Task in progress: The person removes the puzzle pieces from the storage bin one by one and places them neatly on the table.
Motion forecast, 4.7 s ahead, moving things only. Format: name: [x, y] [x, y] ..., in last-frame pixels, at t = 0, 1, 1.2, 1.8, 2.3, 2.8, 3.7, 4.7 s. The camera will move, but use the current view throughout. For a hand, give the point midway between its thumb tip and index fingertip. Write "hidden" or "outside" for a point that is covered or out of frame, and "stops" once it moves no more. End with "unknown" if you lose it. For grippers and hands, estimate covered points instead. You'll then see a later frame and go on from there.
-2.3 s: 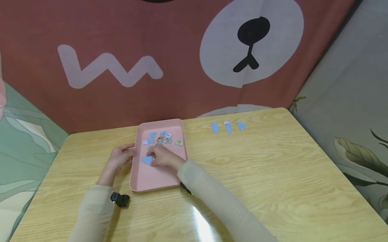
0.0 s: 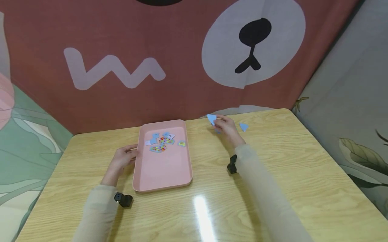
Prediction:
blue triangular puzzle piece: hidden [242, 116] [248, 117] [257, 121] [259, 125] [258, 125] [258, 126] hidden

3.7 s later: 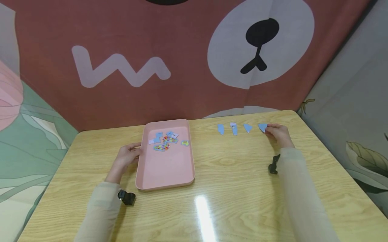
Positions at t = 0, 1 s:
right hand: [268, 126] [253, 118]

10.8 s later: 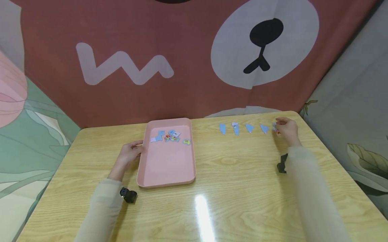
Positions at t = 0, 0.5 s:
right hand: [278, 122] [237, 116]

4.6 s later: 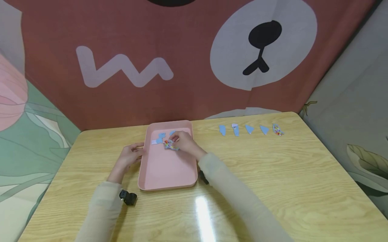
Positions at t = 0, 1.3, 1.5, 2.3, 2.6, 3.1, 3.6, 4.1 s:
wide multicolored puzzle piece: [171, 145] [211, 135] [213, 136] [225, 140] [226, 141] stops
right hand: [172, 142] [214, 131] [218, 133] [229, 136] [229, 137] [229, 138] [230, 139] [229, 134]

